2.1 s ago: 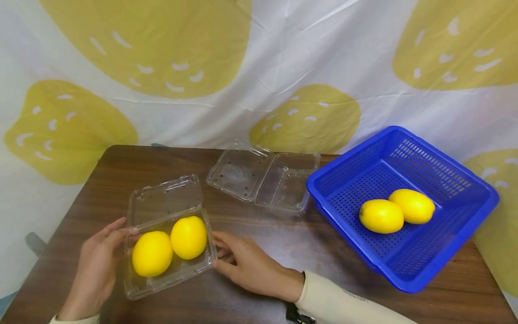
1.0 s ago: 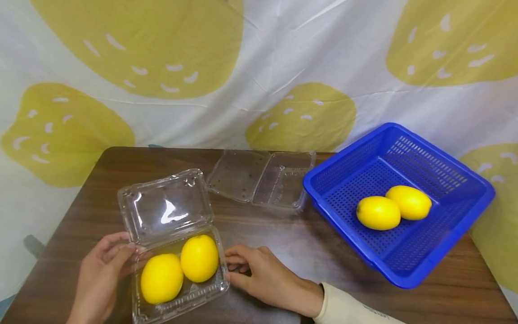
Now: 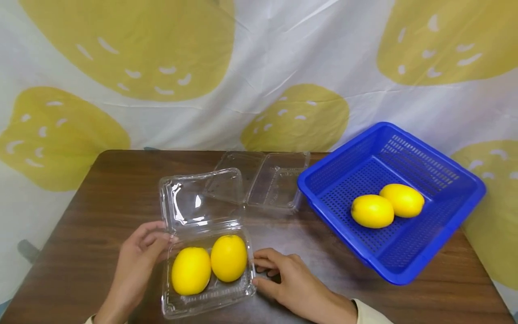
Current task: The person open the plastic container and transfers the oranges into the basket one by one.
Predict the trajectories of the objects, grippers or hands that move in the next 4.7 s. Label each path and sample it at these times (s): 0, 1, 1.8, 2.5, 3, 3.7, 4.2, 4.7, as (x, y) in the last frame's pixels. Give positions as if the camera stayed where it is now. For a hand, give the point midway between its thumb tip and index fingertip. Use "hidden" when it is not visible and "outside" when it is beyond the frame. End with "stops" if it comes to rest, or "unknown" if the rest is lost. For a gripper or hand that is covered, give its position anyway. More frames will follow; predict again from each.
clear plastic clamshell container: (206, 246) (240, 238) (262, 236) stops
yellow-orange citrus fruit: (191, 271) (191, 271) (191, 271) (191, 271) (191, 271) (242, 252) (246, 247) (273, 231)
left hand: (178, 226) (214, 210) (233, 216) (230, 249) (229, 262) (230, 267) stops
right hand: (252, 262) (281, 252) (286, 243) (253, 252) (245, 253) (242, 251) (249, 248) (281, 232)

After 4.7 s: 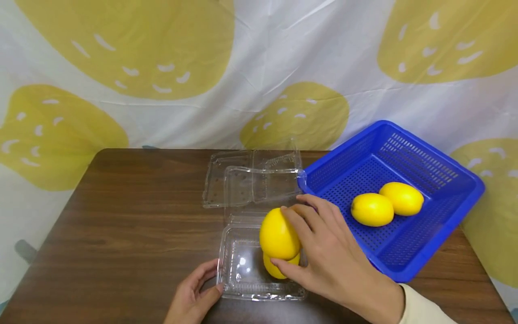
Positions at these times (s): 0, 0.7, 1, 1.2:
yellow-orange citrus fruit: (280, 234) (321, 194) (329, 178) (334, 172)
right hand: (281, 231) (318, 190) (326, 177) (333, 171)

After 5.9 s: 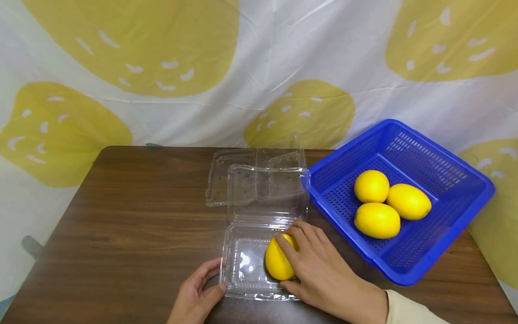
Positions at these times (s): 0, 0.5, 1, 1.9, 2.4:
yellow-orange citrus fruit: (282, 257) (283, 251) (309, 216) (348, 172) (368, 157)
right hand: (280, 254) (283, 248) (308, 213) (345, 170) (362, 156)

